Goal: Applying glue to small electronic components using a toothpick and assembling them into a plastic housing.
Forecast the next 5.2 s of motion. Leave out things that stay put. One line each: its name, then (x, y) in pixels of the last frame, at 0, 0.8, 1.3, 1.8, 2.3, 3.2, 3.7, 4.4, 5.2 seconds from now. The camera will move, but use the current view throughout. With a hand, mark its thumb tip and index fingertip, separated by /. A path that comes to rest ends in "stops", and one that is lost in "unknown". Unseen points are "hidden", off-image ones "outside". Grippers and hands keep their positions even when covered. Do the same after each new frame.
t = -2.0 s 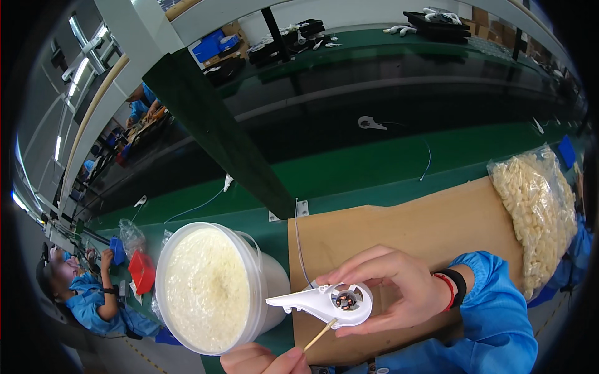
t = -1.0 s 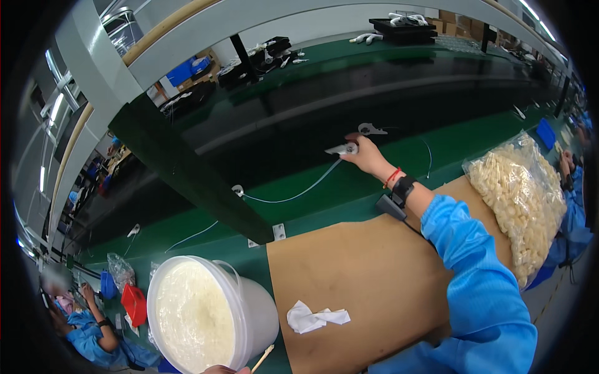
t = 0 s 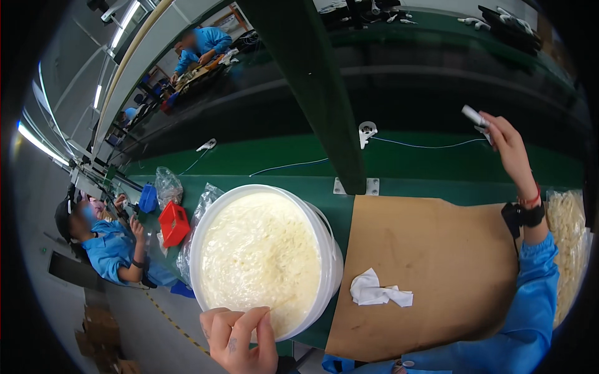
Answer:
wooden toothpick: (278, 305) (329, 322) (357, 324) (357, 325) (360, 323) (329, 320) (332, 322) (337, 325) (378, 325)
white plastic housing with wire: (475, 116) (379, 299) (383, 310) (383, 308) (385, 307) (466, 117) (509, 133) stops
white plastic housing with wire: (366, 132) (366, 132) (366, 132) (366, 132) (366, 132) (366, 132) (496, 146) (455, 271) (437, 308)
left hand: (263, 317)/(263, 311) (303, 328)/(300, 326) (332, 331)/(331, 329) (335, 334)/(334, 339) (338, 334)/(339, 340) (307, 332)/(306, 335) (296, 333)/(294, 335) (313, 334)/(308, 329) (352, 330)/(353, 327)
right hand: (492, 128)/(482, 117) (409, 314)/(402, 305) (416, 320)/(409, 313) (416, 319)/(410, 311) (418, 318)/(412, 310) (426, 126)/(423, 123) (468, 128)/(474, 124) (429, 261)/(433, 218) (411, 323)/(413, 284)

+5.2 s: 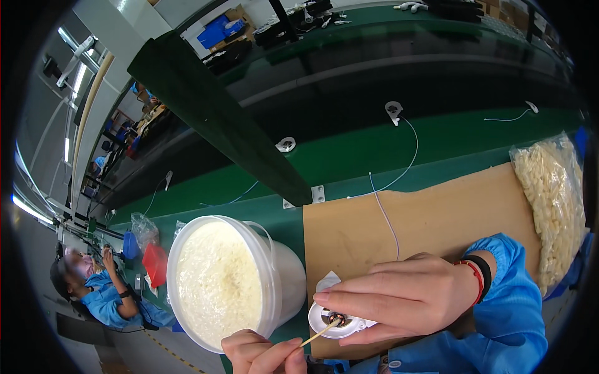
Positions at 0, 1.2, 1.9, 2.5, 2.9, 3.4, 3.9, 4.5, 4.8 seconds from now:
wooden toothpick: (319, 334) (284, 342) (223, 323) (235, 309) (241, 320) (320, 331) (325, 333) stops
white plastic housing with wire: (339, 321) (355, 185) (381, 101) stops
white plastic housing with wire: (285, 144) (285, 144) (351, 129) (326, 141) (292, 250) (322, 320) (329, 325) stops
left hand: (295, 341)/(291, 338) (269, 351)/(260, 351) (215, 336)/(208, 333) (227, 323)/(221, 319) (230, 334)/(224, 330) (300, 337)/(286, 338) (307, 338)/(295, 339) stops
right hand: (354, 330)/(328, 294) (353, 203)/(347, 159) (363, 128)/(362, 109) (347, 150)/(347, 124) (343, 268)/(341, 211) (338, 342)/(334, 293) (336, 352)/(335, 299) stops

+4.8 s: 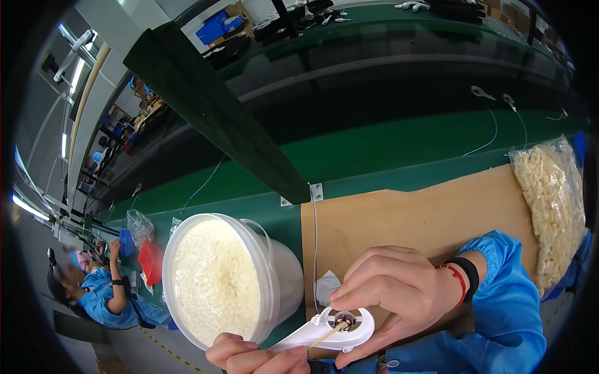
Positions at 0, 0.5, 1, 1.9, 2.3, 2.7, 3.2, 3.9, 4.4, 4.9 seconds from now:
wooden toothpick: (326, 337) (324, 340) (326, 342) (322, 342) (326, 342) (300, 349) (265, 345) (251, 338) (231, 331) (236, 330)
white plastic housing with wire: (333, 330) (333, 331) (333, 330) (333, 330) (332, 330) (330, 291) (456, 104) (447, 128) stops
white plastic housing with wire: (173, 171) (173, 171) (173, 171) (173, 171) (173, 171) (173, 171) (173, 171) (340, 110) (351, 197) (355, 238)
left hand: (305, 345)/(295, 346) (307, 353)/(294, 356) (309, 357)/(298, 360) (305, 355)/(291, 358) (311, 356)/(298, 357) (278, 358)/(271, 360) (247, 348)/(243, 354) (236, 346)/(232, 346) (223, 344)/(216, 339) (230, 342)/(222, 338)

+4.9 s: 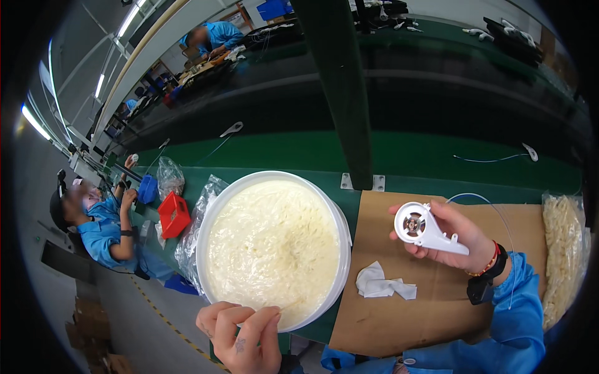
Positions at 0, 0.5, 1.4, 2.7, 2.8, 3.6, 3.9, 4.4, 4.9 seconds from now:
wooden toothpick: (289, 305) (293, 309) (366, 327) (374, 331) (374, 331) (372, 332) (373, 332) (365, 339) (312, 339)
white plastic housing with wire: (423, 230) (379, 295) (363, 331) (365, 333) (365, 333) (364, 334) (365, 333) (366, 331) (504, 130)
left hand: (275, 318)/(272, 312) (273, 321)/(271, 316) (344, 329)/(339, 323) (345, 338)/(348, 337) (345, 338)/(348, 337) (345, 336)/(347, 332) (346, 337)/(349, 334) (340, 343)/(337, 344) (295, 347)/(283, 342)
right hand: (431, 200)/(392, 211) (404, 304)/(373, 257) (407, 345)/(393, 292) (414, 347)/(397, 293) stops

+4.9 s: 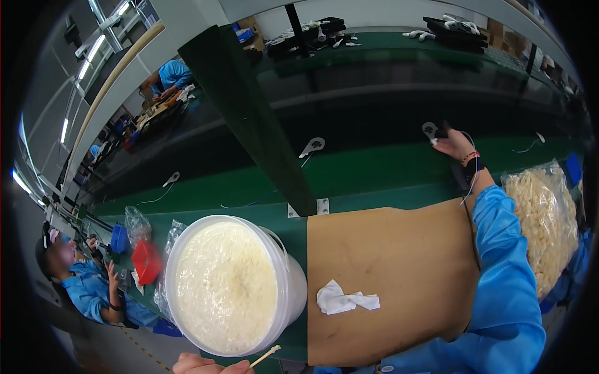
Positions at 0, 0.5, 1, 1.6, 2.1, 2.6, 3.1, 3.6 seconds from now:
wooden toothpick: (264, 356) (234, 346) (224, 335) (242, 340) (246, 341) (264, 345) (296, 348) (297, 348)
white plastic housing with wire: (431, 132) (421, 143) stops
white plastic housing with wire: (313, 146) (313, 146) (318, 154) (217, 231) (339, 279) (330, 334) (326, 349) (325, 349)
left hand: (250, 364)/(239, 361) (223, 350)/(219, 350) (213, 347)/(210, 343) (236, 349)/(228, 341) (240, 348)/(232, 340) (247, 351)/(240, 344) (279, 354)/(270, 346) (280, 352)/(270, 345)
right hand: (440, 120)/(435, 133) (455, 153)/(468, 159) (348, 151)/(345, 134) (372, 193)/(352, 162) (367, 286)/(333, 243) (340, 339)/(300, 299) (341, 350)/(301, 313) (341, 350)/(301, 316)

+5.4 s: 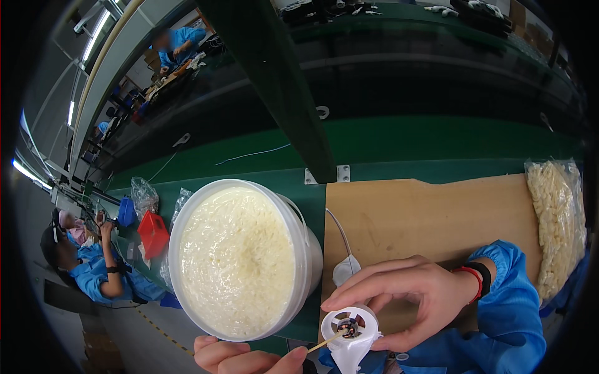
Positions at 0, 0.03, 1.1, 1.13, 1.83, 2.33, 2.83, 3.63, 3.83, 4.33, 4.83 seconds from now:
wooden toothpick: (325, 343) (325, 343) (246, 347) (243, 347) (241, 327) (246, 317) (250, 322) (357, 345) (357, 341) (359, 336) (356, 341)
white plastic housing with wire: hidden hidden (465, 111) (461, 111) (489, 117) stops
white plastic housing with wire: (322, 113) (322, 113) (322, 113) (322, 113) (338, 130) (338, 136) (112, 234) (366, 329) (362, 331) stops
left hand: (304, 351)/(298, 350) (304, 351)/(298, 351) (233, 349)/(227, 346) (232, 346)/(226, 342) (234, 335)/(230, 328) (241, 331)/(237, 324) (242, 334)/(237, 327) (331, 345)/(325, 350) (334, 345)/(326, 348) (336, 347)/(330, 349) (334, 347)/(324, 350)

